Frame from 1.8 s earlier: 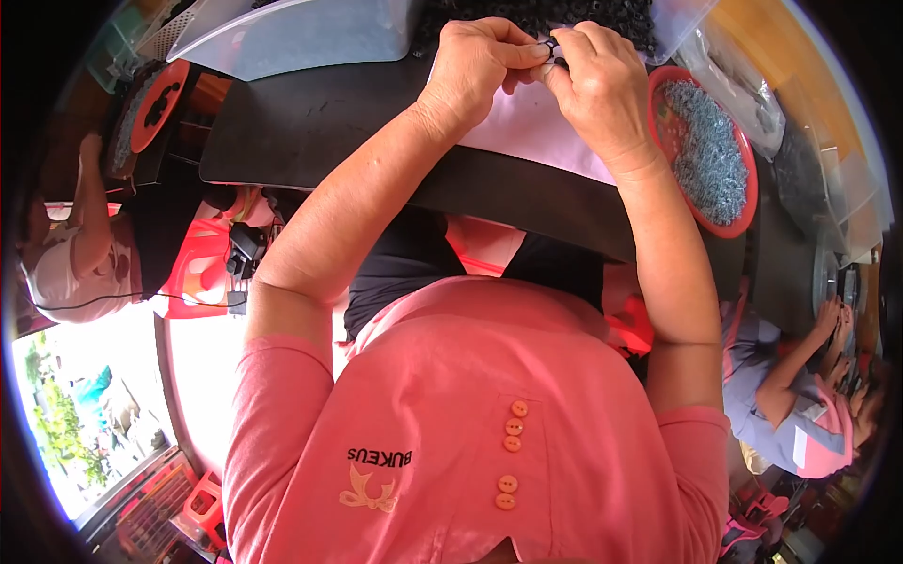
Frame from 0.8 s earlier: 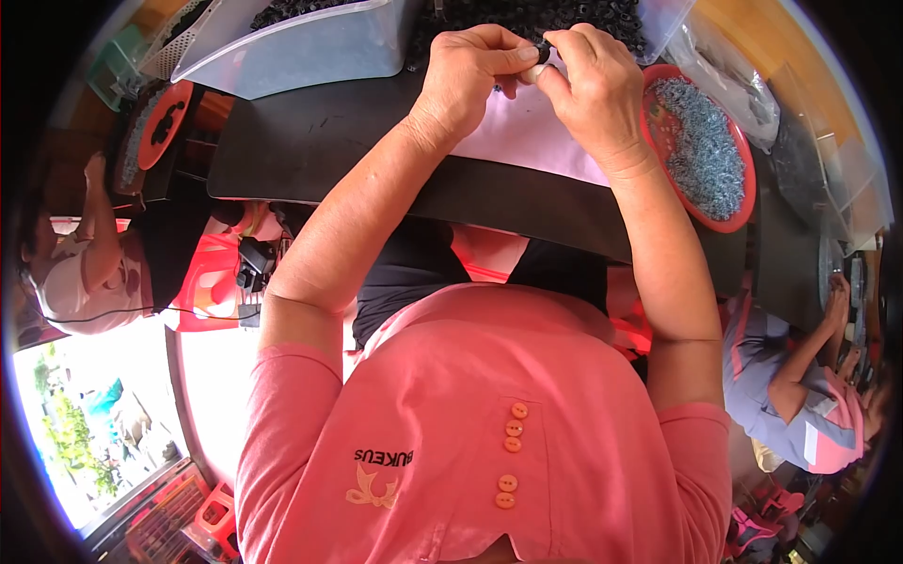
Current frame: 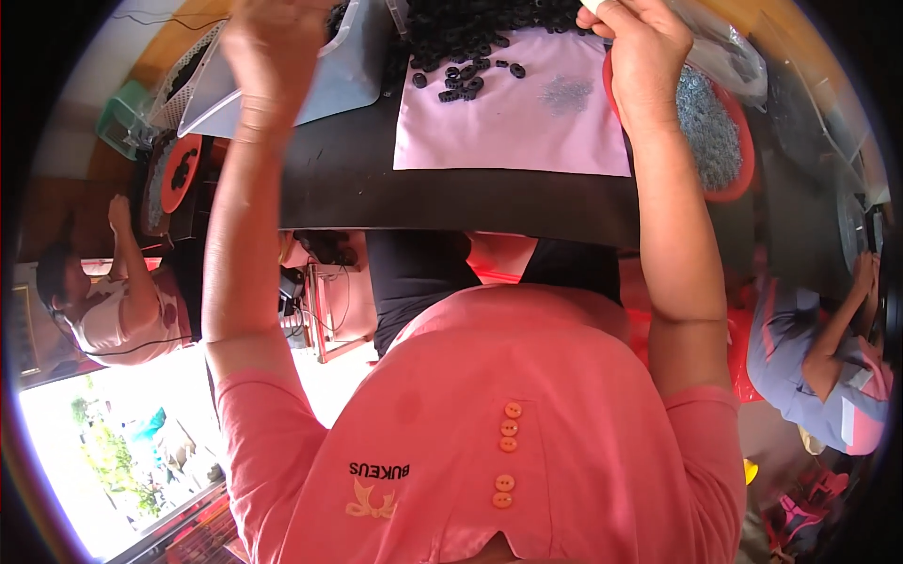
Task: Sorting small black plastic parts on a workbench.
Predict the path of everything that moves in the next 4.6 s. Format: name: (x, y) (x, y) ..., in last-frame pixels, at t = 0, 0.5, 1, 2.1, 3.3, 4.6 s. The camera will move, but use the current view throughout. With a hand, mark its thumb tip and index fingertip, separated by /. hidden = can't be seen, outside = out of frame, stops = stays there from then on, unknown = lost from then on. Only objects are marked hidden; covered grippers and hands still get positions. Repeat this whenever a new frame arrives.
left hand: outside (534, 71)/(549, 67) (534, 73)/(541, 67) (518, 56)/(514, 56) (512, 63)/(519, 55) (521, 45)/(525, 49)
right hand: outside outside (578, 2)/outside (529, 38)/(527, 32) (551, 49)/(540, 31) (540, 38)/(515, 13)

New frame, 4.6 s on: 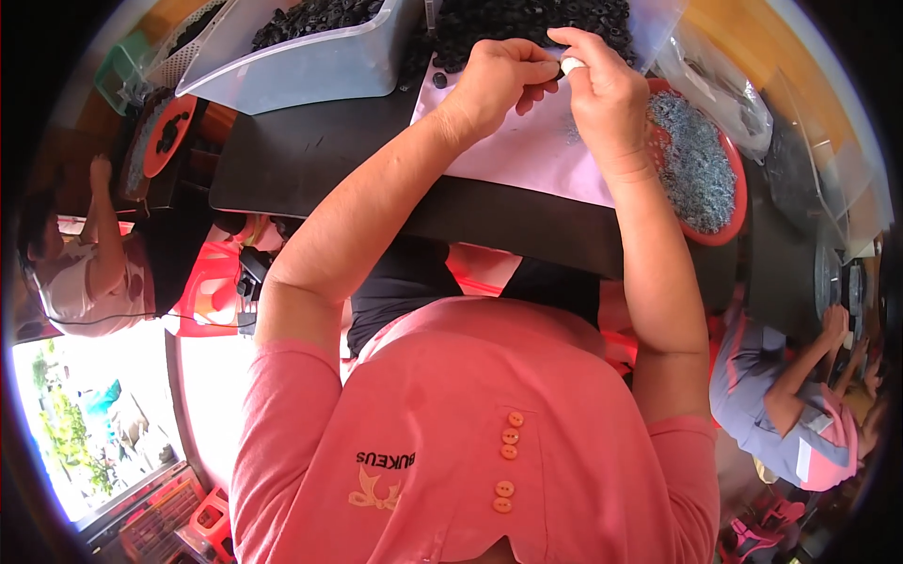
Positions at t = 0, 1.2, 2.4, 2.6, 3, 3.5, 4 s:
small black plastic part: (559, 70) (493, 27) (544, 57) (541, 59) (541, 68) (549, 62) (550, 64)
left hand: (551, 66)/(553, 70) (491, 21)/(496, 26) (539, 61)/(543, 65) (536, 61)/(540, 66) (536, 65)/(540, 69) (541, 62)/(543, 68) (544, 63)/(544, 66)
right hand: (573, 63)/(556, 35) (541, 83)/(530, 77) (558, 51)/(549, 39) (553, 54)/(543, 44) (555, 59)/(543, 45) (564, 56)/(553, 39) (570, 56)/(555, 39)

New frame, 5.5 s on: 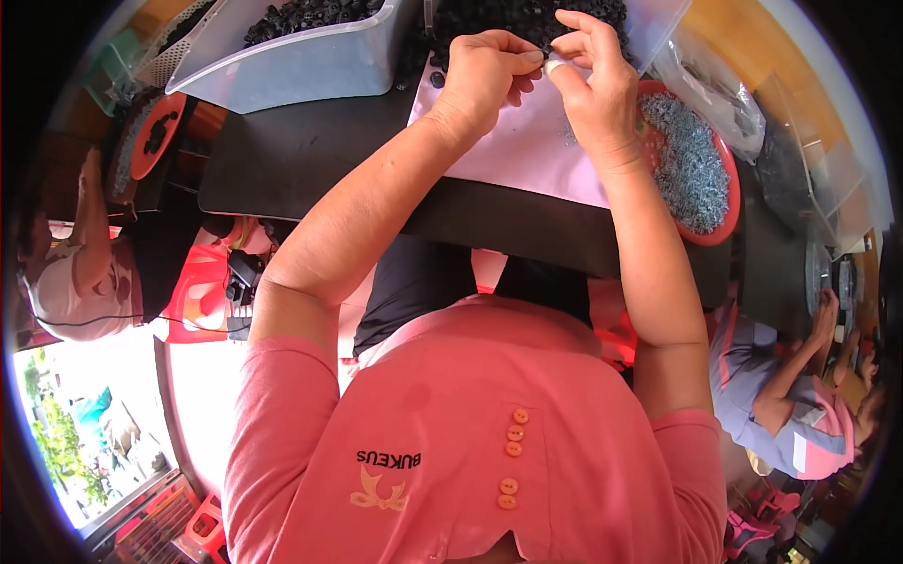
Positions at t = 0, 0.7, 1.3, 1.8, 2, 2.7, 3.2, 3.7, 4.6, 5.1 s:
left hand: (539, 58)/(538, 62) (548, 46)/(548, 55) (494, 35)/(493, 28) (544, 101)/(551, 98) (542, 102)/(548, 96) (530, 53)/(523, 58) (496, 97)/(490, 85) (533, 82)/(530, 74) (549, 74)/(543, 67) (547, 79)/(543, 74)
right hand: (555, 60)/(556, 23) (548, 63)/(558, 42) (628, 30)/(631, 18) (626, 32)/(625, 24) (620, 32)/(619, 24) (552, 45)/(542, 42) (561, 49)/(558, 42) (569, 51)/(567, 40) (568, 52)/(558, 30) (557, 56)/(544, 49)

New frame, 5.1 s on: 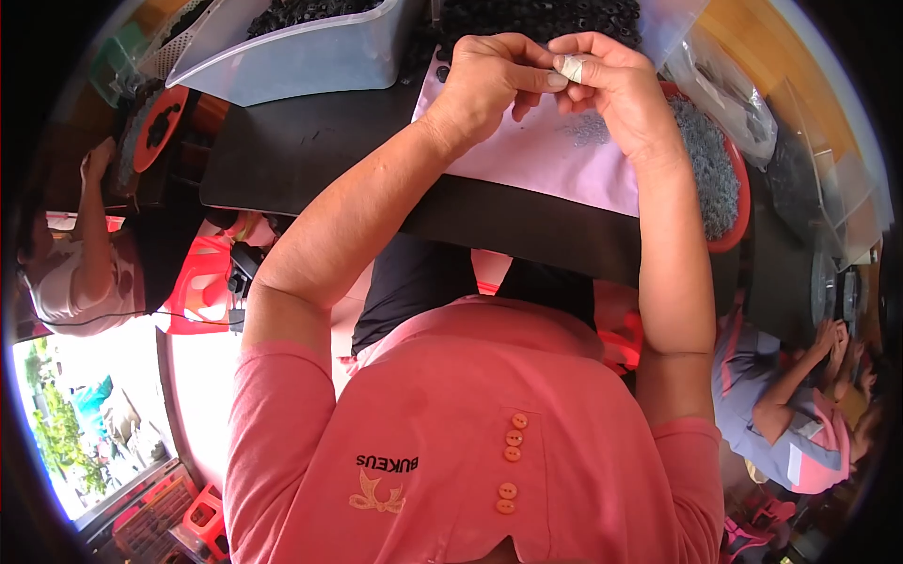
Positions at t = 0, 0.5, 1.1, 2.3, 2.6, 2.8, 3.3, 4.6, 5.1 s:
small black plastic part: (560, 78) (593, 167) (586, 187) (588, 182) (590, 183) (589, 182) (590, 185) stops
pile of black plastic parts: (536, 17) (536, 17) (538, 14) (530, 32) (527, 36) (527, 35) (520, 38) (534, 23) (535, 24)
left hand: (558, 78)/(554, 73) (588, 180)/(584, 167) (579, 204)/(580, 190) (582, 197)/(581, 184) (585, 199)/(583, 184) (585, 199)/(583, 184) (586, 200)/(585, 186) (587, 202)/(586, 191) unknown
right hand: (568, 56)/(555, 48) (544, 41)/(527, 31) (516, 65)/(491, 50) (557, 64)/(542, 50) (585, 37)/(570, 21) (583, 39)/(568, 28) (517, 29)/(507, 9) (475, 44)/(462, 34) (483, 34)/(469, 29)

